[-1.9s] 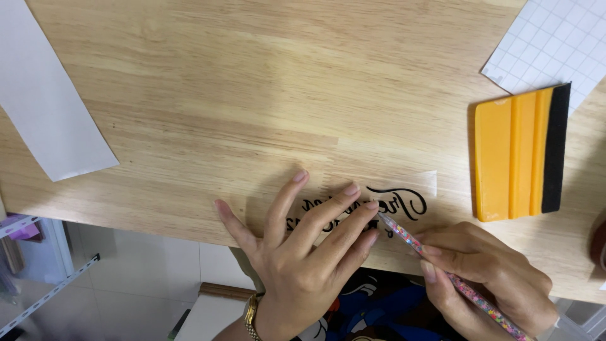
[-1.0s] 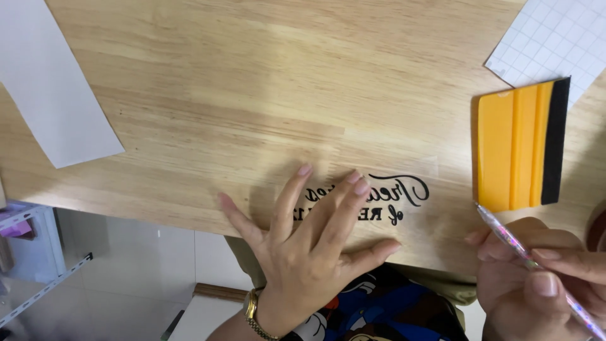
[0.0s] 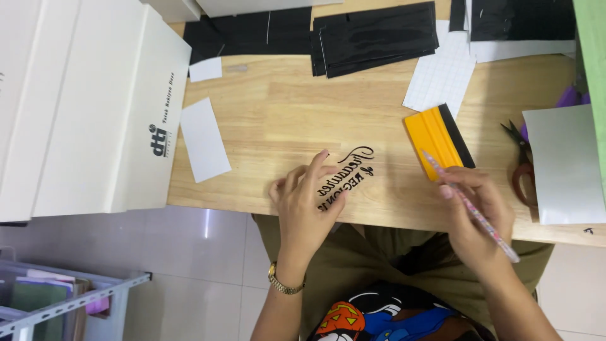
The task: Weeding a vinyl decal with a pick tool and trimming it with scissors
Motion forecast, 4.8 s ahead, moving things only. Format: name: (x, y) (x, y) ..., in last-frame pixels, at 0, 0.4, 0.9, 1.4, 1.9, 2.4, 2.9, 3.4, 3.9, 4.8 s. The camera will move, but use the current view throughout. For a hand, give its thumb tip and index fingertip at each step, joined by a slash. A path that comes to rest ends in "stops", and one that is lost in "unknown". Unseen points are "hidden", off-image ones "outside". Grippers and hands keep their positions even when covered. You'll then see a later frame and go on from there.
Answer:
clear decal with black lettering: (345, 180) (343, 170) (341, 165) stops
multicolored weeding pen: (472, 207) (498, 235) (497, 255) (538, 280) (530, 292) (537, 302) (542, 310) (530, 308) outside outside
small black vinyl scrap: (329, 154) (352, 180) (396, 229) (459, 259) (467, 264) (464, 271) (470, 264) (459, 267) hidden hidden
left hand: (345, 193)/(328, 155) (340, 182)/(339, 170) (311, 224)/(391, 226) (369, 293)/(447, 259) (395, 334)/(448, 260) (377, 316)/(452, 260) outside/(458, 258) (399, 319)/(458, 255) (355, 265)/(417, 230) (351, 230)/(356, 201)
right hand: (443, 190)/(445, 183) (477, 217)/(458, 213) (432, 253)/(453, 245) (452, 271)/(493, 276) (466, 270)/(494, 294) (468, 279)/(506, 311) (455, 269)/(507, 311) (457, 264)/(501, 306) outside outside

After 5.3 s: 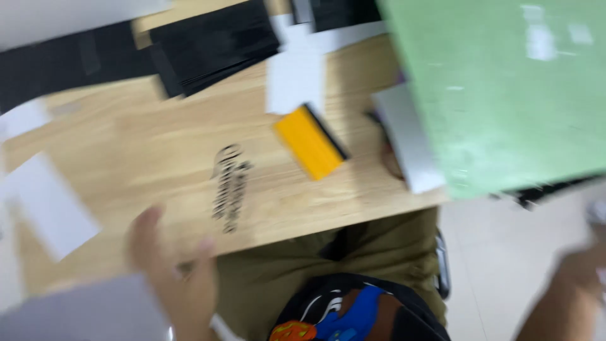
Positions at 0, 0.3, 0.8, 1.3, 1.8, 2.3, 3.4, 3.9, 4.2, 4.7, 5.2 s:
clear decal with black lettering: (231, 188) (231, 188) (236, 204) (257, 212) (258, 210) (255, 209) (256, 203) (302, 242) (339, 278) (342, 291) (343, 329)
multicolored weeding pen: (497, 201) (424, 210) (297, 224) (298, 227) (325, 240) (327, 236) (343, 144) (338, 149) stops
left hand: (202, 242)/(153, 216) (229, 231)/(172, 203) (218, 217)/(190, 189) (229, 212)/(210, 185) (234, 192)/(205, 176) (224, 187)/(202, 177) (228, 214)/(203, 196) (243, 326)/(214, 279) (284, 339)/(249, 284) outside/(260, 296) outside
right hand: outside (484, 213)/(474, 205) (282, 220)/(282, 211) (282, 228)/(288, 231) (309, 244)/(317, 239) (305, 237)/(328, 240) (353, 138)/(328, 119) (318, 246)/(339, 212) (348, 258)/(347, 243) (325, 321)/(334, 297) outside/(328, 325)

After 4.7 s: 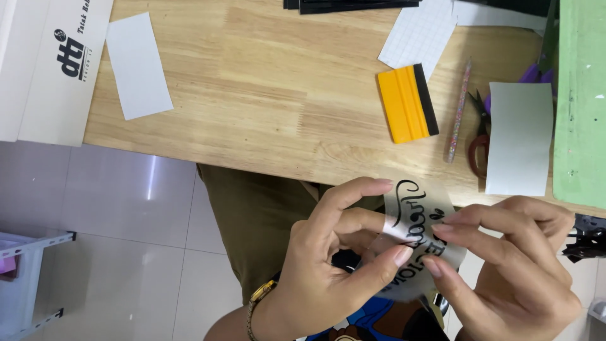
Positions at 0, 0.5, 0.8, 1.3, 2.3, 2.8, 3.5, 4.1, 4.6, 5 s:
clear decal with black lettering: (415, 242) (408, 272) (415, 272) (405, 257) (396, 251) (390, 261) (391, 245) (397, 232) (404, 240) (398, 239)
multicolored weeding pen: (459, 111) (459, 111) (459, 111) (459, 111) (459, 111) (436, 114) stops
red-handled scissors: (481, 133) (481, 133) (481, 133) (481, 133) (481, 133) (472, 163) (511, 173) (440, 296) (434, 284) (435, 279)
orange squeegee with black edge: (407, 103) (407, 103) (407, 103) (407, 103) (407, 103) (408, 103) (388, 101) stops
glossy white backing sheet: (520, 138) (520, 138) (520, 138) (520, 138) (515, 139) (527, 124) (504, 123) stops
left hand: (407, 254)/(388, 187) (419, 269)/(415, 237) (416, 265)/(413, 263) (400, 256)/(397, 253) (391, 240)/(383, 226) (390, 243)/(384, 235) (388, 229)/(384, 233) (383, 216)/(383, 223) (389, 225)/(400, 231) (388, 219)/(396, 228)
right hand: (425, 246)/(442, 227) (439, 283)/(423, 252) (443, 286)/(428, 261) (469, 235)/(453, 201) (468, 177)/(484, 151) (492, 184)/(497, 174) (495, 211)/(477, 194) (432, 308)/(435, 272) (427, 327)/(438, 276) (427, 325)/(435, 265)

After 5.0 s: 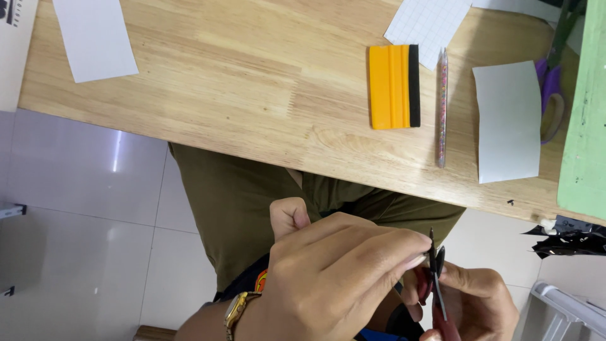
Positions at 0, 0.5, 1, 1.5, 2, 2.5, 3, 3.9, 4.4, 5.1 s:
clear decal with black lettering: (419, 257) (408, 240) (397, 225) (394, 224) (387, 236) (381, 248) (371, 256) (370, 259) (369, 260) (359, 253)
red-handled scissors: (436, 286) (418, 272) (400, 259) (400, 262) (404, 260) (400, 264) (388, 266) (386, 268) (381, 269) (372, 266)
left hand: (408, 232)/(417, 243) (406, 229)/(413, 241) (405, 227)/(415, 241) (404, 222)/(409, 251) (401, 223)/(409, 229) (404, 246)/(405, 227) (397, 253)/(407, 201) (398, 257)/(410, 197) (395, 259)/(408, 193) (384, 254)/(402, 180)
right hand: (429, 339)/(437, 271) (428, 330)/(436, 275) (430, 322)/(437, 269) (429, 321)/(439, 273) (431, 321)/(439, 274) (447, 327)/(435, 276) (448, 314)/(436, 281) (452, 319)/(435, 284) (447, 318)/(432, 280) (432, 313)/(431, 277)

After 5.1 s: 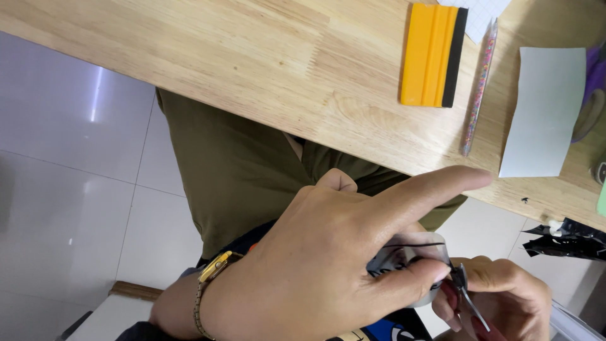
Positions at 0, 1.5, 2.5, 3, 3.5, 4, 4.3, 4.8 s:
clear decal with black lettering: (409, 260) (405, 262) (462, 246) (443, 207) (377, 196) (376, 194) (361, 188) (347, 192)
red-handled scissors: (465, 296) (465, 297) (472, 286) (491, 258) (514, 214) (478, 203) (456, 198) (441, 198)
left hand: (439, 264)/(483, 180) (436, 265)/(480, 176) (468, 234)/(470, 213) (460, 246)/(418, 146) (383, 173)/(371, 158) (377, 167)/(368, 174) (348, 182)/(341, 175) (330, 197)/(333, 180)
right hand: (460, 322)/(460, 282) (464, 334)/(457, 277) (484, 326)/(455, 280) (451, 274)/(534, 236) (509, 246)/(494, 188) (429, 204)/(468, 183) (416, 198)/(453, 181) (406, 195)/(442, 183)

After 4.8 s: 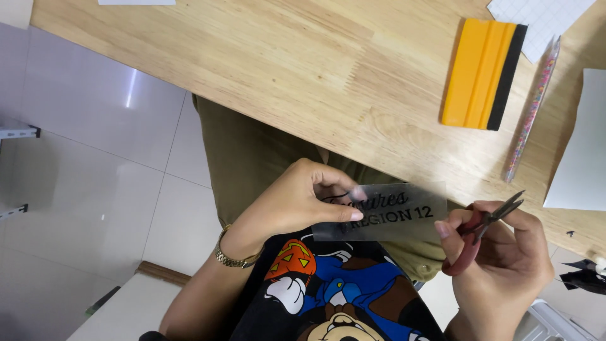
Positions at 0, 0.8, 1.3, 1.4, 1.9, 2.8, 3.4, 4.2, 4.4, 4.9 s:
clear decal with black lettering: (379, 212) (375, 219) (368, 216) (368, 216) hidden hidden hidden outside outside hidden
red-handled scissors: (479, 228) (462, 213) (454, 166) (461, 158) (473, 165) (496, 229) (510, 232) outside outside outside
tiny black vinyl snippet: hidden hidden hidden hidden hidden hidden (512, 233) (532, 189) (591, 256) (582, 288)
left hand: (361, 217)/(365, 198) (357, 210)/(362, 191) (356, 205)/(361, 197) (355, 204)/(361, 195) (339, 195)/(330, 160) (487, 216)/(494, 215) (508, 241)/(515, 238) (517, 204)/(537, 198) (569, 259)/(594, 262) (577, 291)/(591, 291)
right hand: (441, 220)/(482, 213) (439, 206)/(474, 190) (445, 173)/(484, 150) (456, 176)/(487, 140) (440, 164)/(497, 144) (472, 214)/(500, 203) (486, 215)/(509, 208) (591, 195)/outside (593, 234)/outside (567, 284)/(581, 290)

